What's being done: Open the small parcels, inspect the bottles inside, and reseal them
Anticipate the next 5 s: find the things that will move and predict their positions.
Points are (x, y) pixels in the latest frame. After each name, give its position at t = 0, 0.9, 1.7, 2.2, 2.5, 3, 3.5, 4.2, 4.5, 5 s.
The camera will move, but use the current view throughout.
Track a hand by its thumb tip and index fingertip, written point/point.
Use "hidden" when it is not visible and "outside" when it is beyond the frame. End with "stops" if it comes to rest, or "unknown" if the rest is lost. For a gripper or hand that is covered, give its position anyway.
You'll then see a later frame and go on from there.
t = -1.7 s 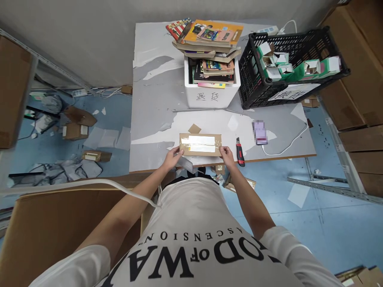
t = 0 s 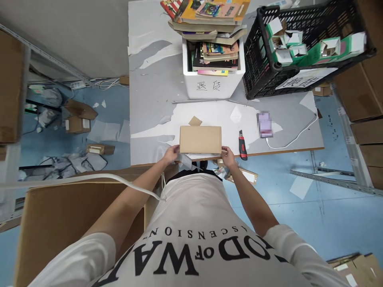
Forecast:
red and black utility knife: (242, 146) (242, 146) (241, 142) (235, 132) (192, 141) (190, 137) (207, 136) (236, 145) (233, 146) (233, 154)
right hand: (220, 151)/(220, 148) (217, 137)/(219, 142) (238, 148)/(245, 144) (237, 142)/(237, 130) (198, 146)/(192, 138) (199, 143)/(189, 136) (220, 138)/(207, 136) (238, 150)/(238, 140) (233, 152)/(232, 142) (235, 159)/(231, 150)

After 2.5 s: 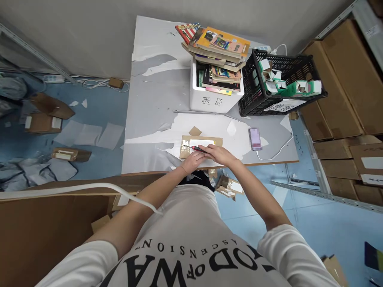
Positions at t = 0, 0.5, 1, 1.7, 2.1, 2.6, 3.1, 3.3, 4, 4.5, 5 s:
red and black utility knife: (202, 150) (200, 146) (214, 146) (237, 155) (235, 157) (235, 164) (235, 156) (234, 156) (234, 163) (242, 152) (237, 149)
left hand: (202, 160)/(209, 158) (201, 161)/(208, 158) (201, 160)/(206, 159) (202, 159)/(205, 147) (202, 161)/(200, 137) (202, 159)/(201, 136) (202, 158)/(200, 136) (202, 158)/(200, 136) (202, 158)/(200, 136) (202, 150)/(198, 134) (185, 141)/(180, 133)
right hand: (205, 155)/(198, 147) (205, 152)/(195, 145) (224, 148)/(211, 146) (238, 160)/(237, 152) (234, 161)/(231, 153) (236, 169)/(231, 160) (235, 159)/(232, 152) (234, 159)/(230, 151) (235, 168)/(229, 160) (242, 156)/(241, 152) (235, 157)/(239, 151)

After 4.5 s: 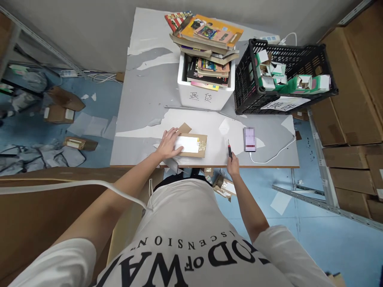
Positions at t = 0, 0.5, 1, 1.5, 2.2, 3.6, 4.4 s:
brown cardboard parcel with white label: (186, 145) (184, 145) (184, 143) (185, 141) (193, 138) (187, 143) (189, 142)
red and black utility knife: (230, 152) (227, 149) (226, 148) (211, 143) (211, 116) (214, 133) (217, 153)
left hand: (183, 148)/(181, 131) (167, 138)/(165, 129) (169, 137)/(169, 131) (167, 139)/(166, 138) (184, 156)/(180, 155) (169, 148)/(166, 145) (189, 156)/(187, 131)
right hand: (230, 157)/(232, 152) (225, 158)/(230, 151) (227, 156)/(229, 150) (208, 144)/(210, 144) (208, 118)/(210, 118) (213, 133)/(212, 132) (218, 156)/(219, 147)

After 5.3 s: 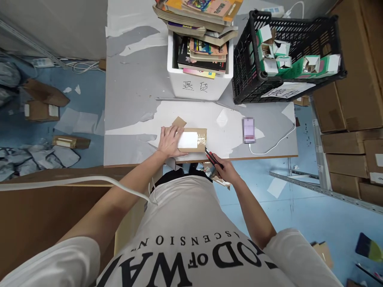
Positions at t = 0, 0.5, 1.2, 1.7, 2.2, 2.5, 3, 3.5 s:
red and black utility knife: (214, 160) (229, 146) (221, 146) stops
left hand: (187, 154)/(183, 130) (186, 150)/(185, 137) (178, 153)/(185, 148) (177, 154)/(186, 148) (167, 155)/(164, 131) (165, 153)/(166, 134) (158, 149)/(167, 136) (177, 147)/(178, 147)
right hand: (215, 166)/(211, 154) (230, 152)/(231, 145) (190, 143)/(187, 131) (192, 119)/(199, 122) (184, 151)/(180, 138) (187, 150)/(186, 146) (189, 164)/(183, 153) (193, 145)/(194, 145)

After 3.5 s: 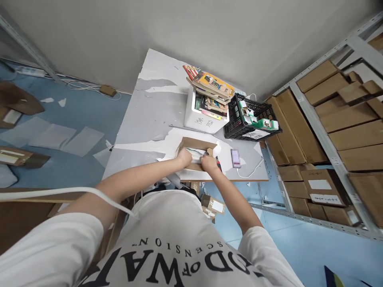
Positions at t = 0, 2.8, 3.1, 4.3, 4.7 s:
brown cardboard parcel with white label: (196, 154) (196, 161) (197, 164) (203, 159) (203, 159)
crumpled white packing paper: (196, 154) (193, 158) (193, 160) (187, 148) (144, 133)
left hand: (191, 163)/(191, 163) (195, 171)/(189, 174) unknown
right hand: (204, 162)/(202, 163) (201, 160)/(199, 159) (203, 161)/(199, 161) (187, 159)/(191, 146) (172, 160)/(172, 141)

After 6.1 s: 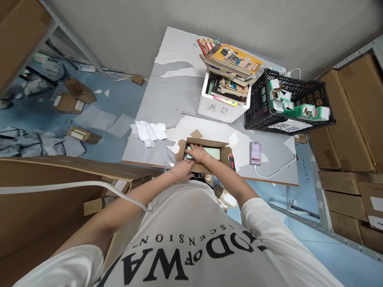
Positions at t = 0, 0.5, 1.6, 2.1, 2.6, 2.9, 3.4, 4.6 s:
brown cardboard parcel with white label: (204, 155) (205, 150) (201, 124) (202, 121) stops
small green and white bottle box: (203, 154) (213, 153) (213, 161) (212, 156) (214, 158) (212, 156) (213, 158) (217, 149)
left hand: (191, 172)/(194, 165) (189, 157)/(192, 157) (188, 138)/(191, 131) (198, 157)/(194, 145) (201, 161)/(198, 147) (201, 161)/(197, 147) (202, 161)/(198, 148) (198, 151)/(204, 141)
right hand: (193, 159)/(187, 152) (204, 152)/(203, 140) (201, 161)/(208, 153) (202, 160)/(204, 153) (202, 160)/(203, 149) (201, 160)/(202, 149) (214, 139)/(215, 137) (202, 163)/(202, 153)

